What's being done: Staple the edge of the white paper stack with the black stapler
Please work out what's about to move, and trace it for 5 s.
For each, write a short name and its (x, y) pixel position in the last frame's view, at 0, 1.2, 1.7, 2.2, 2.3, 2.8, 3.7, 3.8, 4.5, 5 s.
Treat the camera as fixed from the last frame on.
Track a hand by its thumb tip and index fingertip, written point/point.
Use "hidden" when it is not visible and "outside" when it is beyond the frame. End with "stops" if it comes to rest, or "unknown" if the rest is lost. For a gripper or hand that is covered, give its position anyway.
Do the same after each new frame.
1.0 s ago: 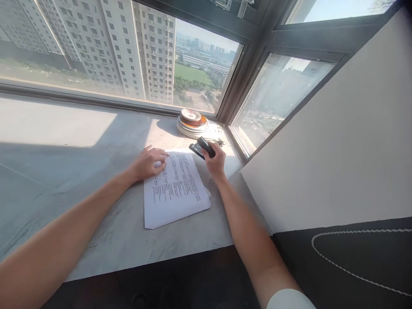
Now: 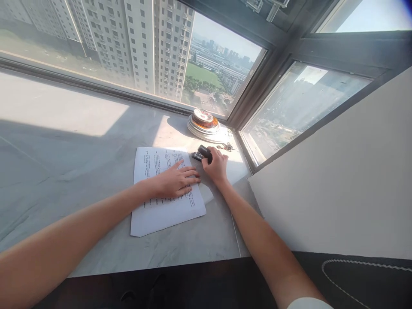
black stapler: (203, 154) (199, 184) (197, 181) (193, 182) stops
white printed paper stack: (166, 190) (151, 191) (150, 190) (151, 187) stops
left hand: (192, 188)/(202, 182) (183, 183)/(188, 185) (184, 180)/(188, 183) (184, 179)/(190, 182) (183, 176)/(191, 177) (183, 164)/(183, 152) stops
right hand: (207, 158)/(205, 151) (210, 187)/(203, 186) (202, 185)/(197, 183) (191, 170)/(198, 181) stops

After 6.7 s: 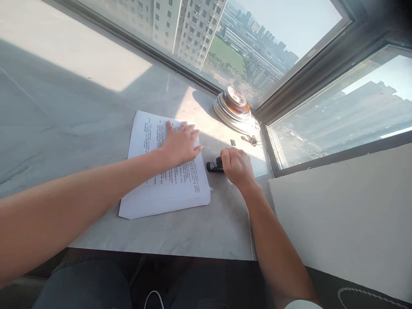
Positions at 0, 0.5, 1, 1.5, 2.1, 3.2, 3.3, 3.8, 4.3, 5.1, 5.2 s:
black stapler: (217, 165) (224, 160) (227, 160) (226, 160) (226, 160) (225, 159) (225, 159) (225, 159) (225, 159) (227, 155) (228, 155)
white printed paper stack: (166, 166) (165, 168) (174, 170) (183, 171) (182, 171) (183, 172) (183, 172) (183, 172) (182, 172) (184, 176) (184, 181)
left hand: (201, 146)/(201, 132) (197, 139)/(198, 131) (201, 145)/(205, 142) (205, 172)/(212, 179) (204, 172)/(215, 179) (205, 174)/(212, 179) (205, 174)/(214, 178) (205, 173)/(213, 180) (204, 174)/(211, 180) (208, 179)/(209, 184) (209, 183)/(210, 186)
right hand: (225, 153)/(230, 164) (232, 150)/(235, 161) (232, 143)/(237, 161) (231, 143)/(233, 162) (231, 143)/(234, 162) (232, 143)/(232, 162) (232, 143)/(232, 162) (231, 144)/(233, 162) (232, 144)/(232, 162) (235, 138)/(237, 155) (241, 137)/(240, 154)

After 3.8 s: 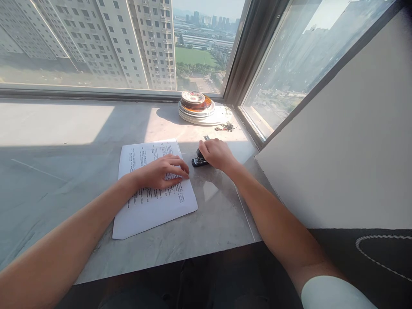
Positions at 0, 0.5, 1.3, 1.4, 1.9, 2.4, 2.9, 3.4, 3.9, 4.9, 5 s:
black stapler: (200, 158) (200, 158) (197, 155) (198, 154) (206, 155) (201, 155) (185, 144) (185, 147) (189, 147) (189, 157) (192, 151)
white printed paper stack: (154, 188) (154, 188) (158, 191) (158, 195) (152, 197) stops
left hand: (182, 179)/(191, 182) (182, 180)/(190, 183) (187, 183)/(191, 187) (188, 186)/(192, 189) (185, 191)/(189, 193) (183, 182)/(184, 185) (167, 138)/(173, 148) (171, 142)/(174, 145) (173, 145)/(174, 145) (181, 155)/(179, 152) (181, 154)/(179, 152)
right hand: (199, 142)/(208, 157) (199, 142)/(207, 157) (196, 137)/(206, 151) (201, 134)/(208, 149) (214, 131)/(212, 145) (200, 148)/(202, 153) (193, 148)/(180, 146) (194, 149)/(179, 147) (193, 151)/(187, 146) (183, 160)/(183, 156) (187, 154)/(188, 150)

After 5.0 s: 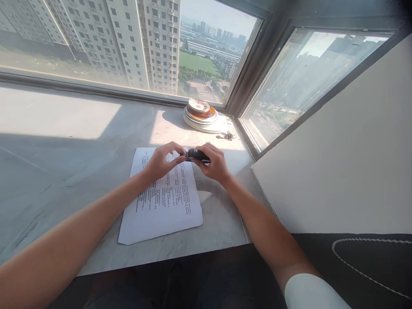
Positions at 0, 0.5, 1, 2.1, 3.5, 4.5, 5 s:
black stapler: (197, 155) (206, 148) (203, 150) (203, 152) (211, 142) (191, 172) (191, 172)
white printed paper stack: (162, 194) (163, 194) (155, 196) (154, 196) (167, 202) (203, 192) (188, 190)
left hand: (187, 158)/(185, 155) (190, 191)/(199, 192) (190, 186)/(193, 191) (189, 184)/(190, 191) (180, 162)/(185, 159) (140, 142)/(150, 140) (140, 143)/(149, 141)
right hand: (193, 158)/(194, 154) (203, 149)/(204, 147) (200, 152)/(199, 147) (200, 153)/(199, 148) (200, 149)/(210, 152) (217, 146)/(214, 150) (192, 152)/(190, 142)

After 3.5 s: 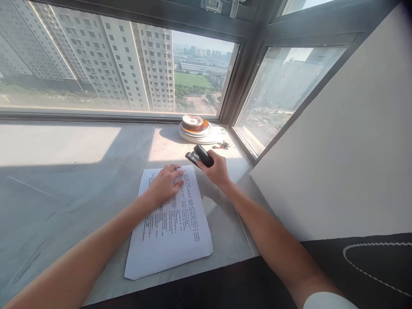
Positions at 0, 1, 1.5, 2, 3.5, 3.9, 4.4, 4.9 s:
black stapler: (200, 157) (179, 189) (179, 189) (179, 189) (167, 189) (168, 185) (170, 186) (171, 184)
white printed paper stack: (168, 219) (204, 204) (189, 204) (117, 239) (172, 233) stops
left hand: (178, 176)/(183, 172) (140, 161)/(148, 157) (139, 162)/(148, 159) unknown
right hand: (197, 161)/(207, 163) (213, 157)/(211, 161) (190, 164)/(188, 155) (128, 179)/(129, 167) (177, 191)/(170, 180) (175, 180)/(170, 171) (184, 181)/(178, 175) (186, 183)/(180, 177)

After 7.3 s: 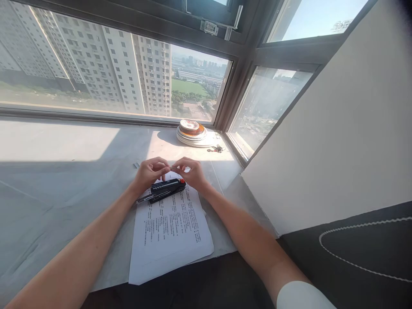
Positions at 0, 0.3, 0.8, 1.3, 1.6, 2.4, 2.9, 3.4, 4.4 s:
black stapler: (167, 189) (167, 189) (167, 189) (179, 168) (184, 161) (181, 167) (181, 168) (181, 167) (186, 165)
strip of staples: (136, 166) (136, 166) (139, 163) (142, 158) (148, 161) (159, 166) (161, 169) (162, 169) hidden
short strip of staples: (171, 168) (199, 161) (198, 161) hidden hidden hidden hidden hidden hidden
left hand: (169, 164)/(167, 167) (132, 155)/(133, 159) (141, 164)/(143, 162) (147, 155)/(149, 152) (156, 156)/(157, 152) (167, 166)/(166, 162) (170, 171)/(167, 168) (169, 171)/(167, 168) (167, 168)/(167, 162)
right hand: (174, 167)/(174, 168) (200, 161)/(197, 163) (177, 178)/(171, 173) (177, 174)/(178, 167) (181, 166)/(183, 161) (179, 171)/(180, 165) (178, 172)/(180, 165) (179, 171)/(181, 165) (185, 170)/(185, 162)

